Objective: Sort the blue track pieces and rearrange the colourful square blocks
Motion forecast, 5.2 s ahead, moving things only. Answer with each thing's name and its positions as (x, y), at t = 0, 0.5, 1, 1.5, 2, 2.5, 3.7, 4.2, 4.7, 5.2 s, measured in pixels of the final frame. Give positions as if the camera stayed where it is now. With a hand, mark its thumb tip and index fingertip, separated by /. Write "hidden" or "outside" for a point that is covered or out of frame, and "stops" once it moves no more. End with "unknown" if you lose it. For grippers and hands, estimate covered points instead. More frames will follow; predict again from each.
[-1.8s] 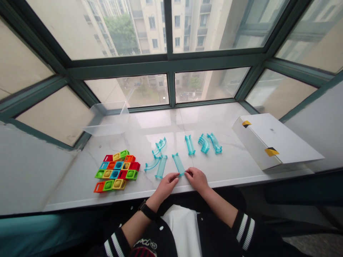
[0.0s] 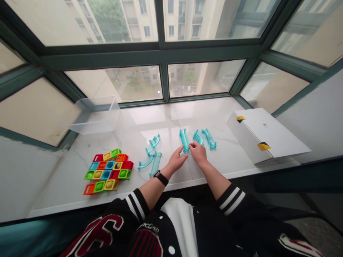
curved blue track piece: (146, 164) (146, 164) (146, 164) (146, 164) (146, 164) (146, 164) (148, 164) (152, 167) (173, 160) (174, 162)
left hand: (188, 155)/(185, 145) (188, 157)/(185, 146) (188, 157)/(185, 146) (188, 157)/(183, 146) (188, 157)/(183, 146) (168, 156)/(167, 148) (145, 170)/(146, 161) (153, 173)/(151, 166) (175, 168)/(175, 161) (173, 174)/(171, 163)
right hand: (190, 145)/(189, 146) (190, 146)/(189, 146) (190, 146)/(189, 146) (190, 148)/(190, 145) (191, 150)/(189, 146) (193, 161)/(190, 157) (191, 162)/(189, 160) (191, 163)/(189, 161) stops

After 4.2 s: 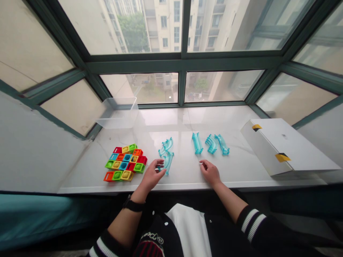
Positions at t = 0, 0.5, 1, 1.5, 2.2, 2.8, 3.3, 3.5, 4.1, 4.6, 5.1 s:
curved blue track piece: (165, 163) (184, 160) (185, 162) (186, 162) (188, 161) (211, 141) stops
left hand: (166, 169)/(164, 162) (186, 168)/(186, 161) (184, 174)/(182, 163) (184, 177)/(184, 167) (184, 177)/(186, 167) (212, 160)/(213, 146) (217, 153)/(214, 142) (217, 153)/(213, 142) (217, 154)/(213, 142) (216, 153)/(210, 142) (214, 151)/(211, 140)
right hand: (202, 165)/(200, 163) (202, 165)/(199, 164) (200, 167)/(198, 163) (190, 171)/(187, 169) (192, 171)/(189, 169) (218, 151)/(215, 150) (220, 147)/(218, 146) (218, 147)/(216, 147) (217, 148)/(215, 147) (217, 149)/(214, 145) (218, 150)/(216, 145)

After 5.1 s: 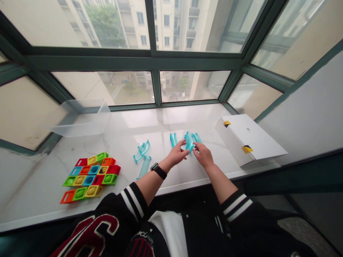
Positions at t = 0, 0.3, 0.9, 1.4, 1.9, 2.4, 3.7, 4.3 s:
curved blue track piece: (146, 148) (146, 148) (147, 149) (143, 148) (144, 148) (147, 148) (159, 167) (160, 164)
curved blue track piece: (139, 156) (140, 154) (142, 150) (139, 148) (138, 148) (140, 148) (153, 168) (151, 168)
left hand: (190, 151)/(186, 140) (146, 153)/(147, 147) (144, 156)/(141, 149) (143, 155)/(139, 151) (142, 158)/(139, 153) (144, 160)/(142, 154) (152, 180)/(155, 173) (152, 179)/(153, 171)
right hand: (194, 149)/(192, 144) (193, 164)/(190, 162) (185, 170)/(182, 170) (185, 170)/(182, 171) (184, 170)/(182, 170) (185, 170)/(182, 170) (160, 178)/(160, 175) (163, 173)/(162, 171)

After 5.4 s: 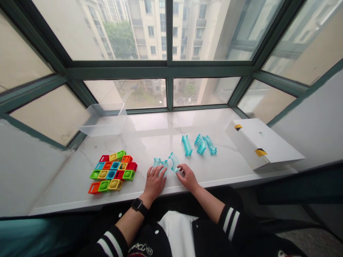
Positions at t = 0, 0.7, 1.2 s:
curved blue track piece: (175, 161) (203, 143) (203, 140)
left hand: (165, 177)/(168, 168) (201, 154)/(201, 145) (205, 151)/(203, 141)
right hand: (178, 173)/(177, 169) (207, 149)/(205, 148) (208, 146)/(205, 146)

